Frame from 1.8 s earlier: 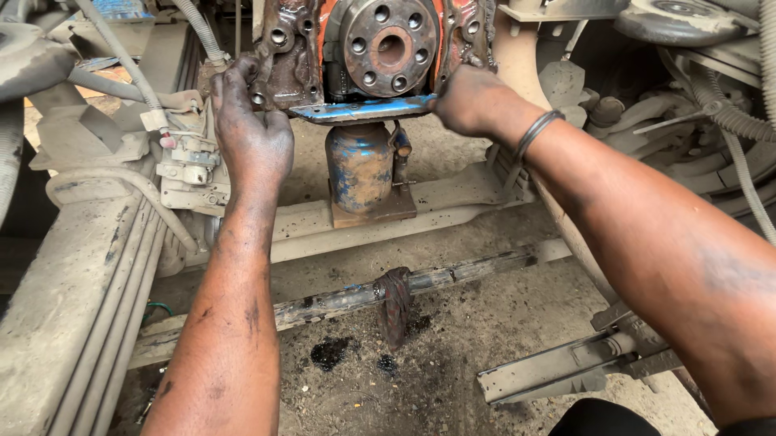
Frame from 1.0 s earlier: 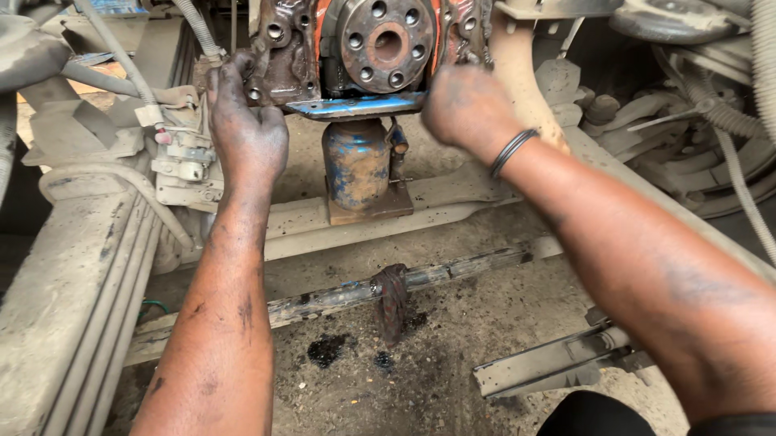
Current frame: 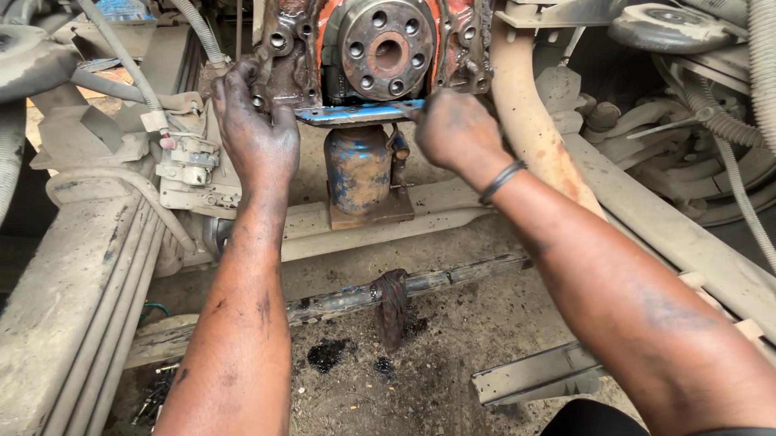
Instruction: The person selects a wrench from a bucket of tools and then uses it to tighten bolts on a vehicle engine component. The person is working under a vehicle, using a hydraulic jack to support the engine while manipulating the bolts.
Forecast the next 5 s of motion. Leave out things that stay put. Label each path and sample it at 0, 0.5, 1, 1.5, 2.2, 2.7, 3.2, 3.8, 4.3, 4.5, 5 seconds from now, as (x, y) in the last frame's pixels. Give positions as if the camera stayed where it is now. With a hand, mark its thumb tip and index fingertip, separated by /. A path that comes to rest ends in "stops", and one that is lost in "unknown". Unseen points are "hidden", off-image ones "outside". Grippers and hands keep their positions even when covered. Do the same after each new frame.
small flat metal scraper blade: (407, 110) (416, 102) (420, 102) (425, 103) (442, 104) (454, 99) (457, 101) (402, 133) (464, 96) (454, 106) (458, 95)
right hand: (425, 112)/(439, 118) (423, 103)/(443, 108) (421, 101)/(439, 101) (427, 99)/(457, 104) (452, 103)/(472, 111) (464, 104)/(467, 101) (464, 109)/(471, 120) (429, 141)/(428, 137) (463, 107)/(456, 122) (456, 114)/(449, 127) (465, 108)/(465, 121)

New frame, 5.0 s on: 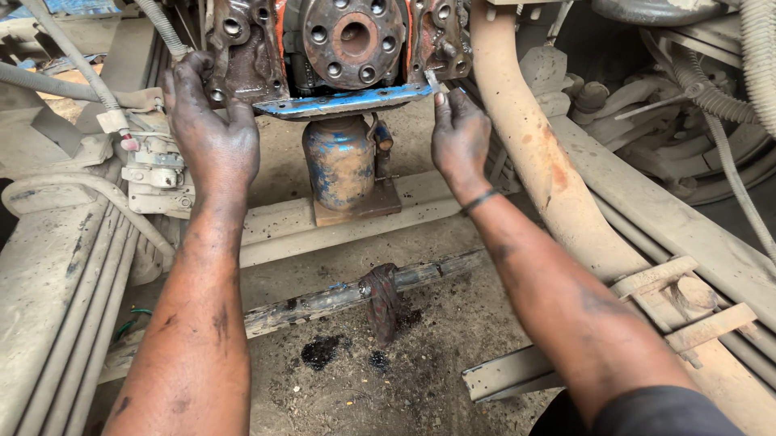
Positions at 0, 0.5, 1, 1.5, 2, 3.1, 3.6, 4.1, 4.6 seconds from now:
small flat metal scraper blade: (433, 81) (440, 82) (437, 81) (440, 80) (433, 88) (412, 96) (426, 91) (410, 98) (418, 83)
left hand: (234, 94)/(212, 61) (232, 95)/(210, 60) (297, 115)/(195, 56) (300, 119)/(205, 53) stops
right hand: (440, 95)/(442, 109) (443, 95)/(444, 109) (445, 91)/(445, 99) (450, 89)/(449, 98) (443, 95)/(446, 108) (425, 105)/(424, 121) (427, 105)/(433, 109) (418, 118)/(416, 124) (430, 91)/(433, 97)

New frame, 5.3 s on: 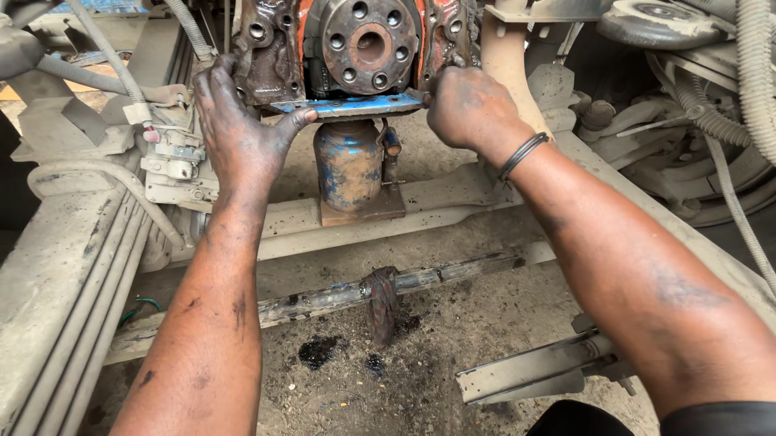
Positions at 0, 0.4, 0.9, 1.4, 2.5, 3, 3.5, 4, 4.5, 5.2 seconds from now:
small flat metal scraper blade: (417, 96) (412, 95) (412, 99) hidden (398, 102) (372, 114) (348, 113) (323, 112) (297, 110) hidden
left hand: (315, 120)/(227, 62) (312, 119)/(226, 60) (309, 118)/(224, 62) (308, 118)/(218, 61) (308, 118)/(218, 59) (308, 117)/(216, 59) (305, 117)/(223, 61) (305, 110)/(311, 125) (274, 120)/(275, 121) (296, 118)/(283, 115)
right hand: (433, 99)/(435, 102) (427, 97)/(436, 104) (423, 98)/(440, 105) (407, 107)/(424, 111) (415, 101)/(426, 107) (387, 107)/(413, 121) (389, 107)/(403, 113) (318, 151)/(318, 124) (366, 132)/(373, 95) (349, 30)/outside

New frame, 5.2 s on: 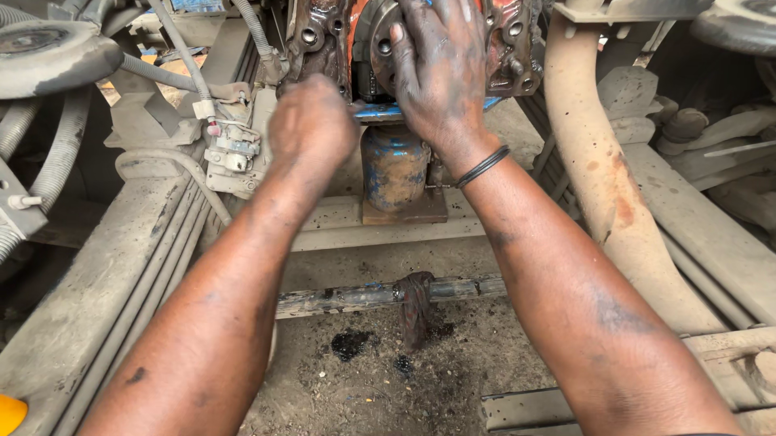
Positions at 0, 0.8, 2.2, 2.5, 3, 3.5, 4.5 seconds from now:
left hand: (344, 120)/(331, 117) (333, 121)/(323, 126) (347, 114)/(319, 119) (359, 118)/(338, 117) (353, 118)/(336, 114) (343, 115)/(340, 111) (342, 122)/(328, 132)
right hand: (399, 32)/outside (414, 19)/(416, 11) (419, 20)/(424, 33) (418, 22)/(422, 32) (417, 23)/(422, 41) (415, 19)/(424, 23) (418, 24)/(426, 36)

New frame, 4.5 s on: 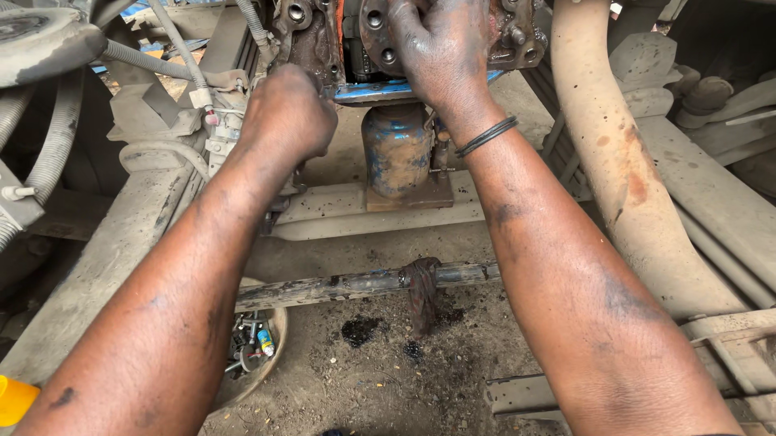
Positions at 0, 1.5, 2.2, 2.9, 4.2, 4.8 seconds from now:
left hand: (328, 104)/(316, 116) (353, 103)/(342, 109) (340, 103)/(325, 94) (352, 105)/(340, 103) (332, 109)/(329, 124) (330, 100)/(324, 104)

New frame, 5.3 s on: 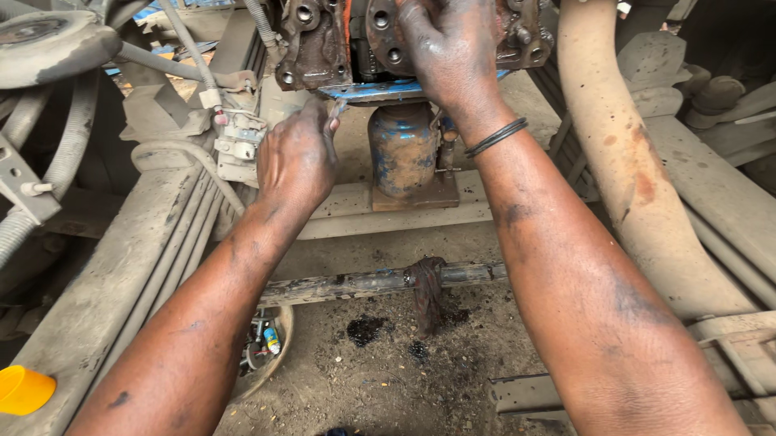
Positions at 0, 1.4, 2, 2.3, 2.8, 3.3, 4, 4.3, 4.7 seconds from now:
small flat metal scraper blade: (337, 111) (395, 122) (324, 85) (336, 86) (333, 86) (329, 84) (324, 86) (319, 84) hidden
left hand: (329, 115)/(324, 120) (378, 133)/(378, 137) (305, 91)/(307, 90) (324, 94)/(321, 94) (322, 94)/(324, 97) (302, 97)/(308, 97) (307, 101)/(308, 99) (291, 99)/(297, 95) (299, 90)/(310, 91)
right hand: outside/(412, 4) outside/(413, 5) outside/(411, 7) outside/(410, 4) outside outside outside outside (409, 0)/outside

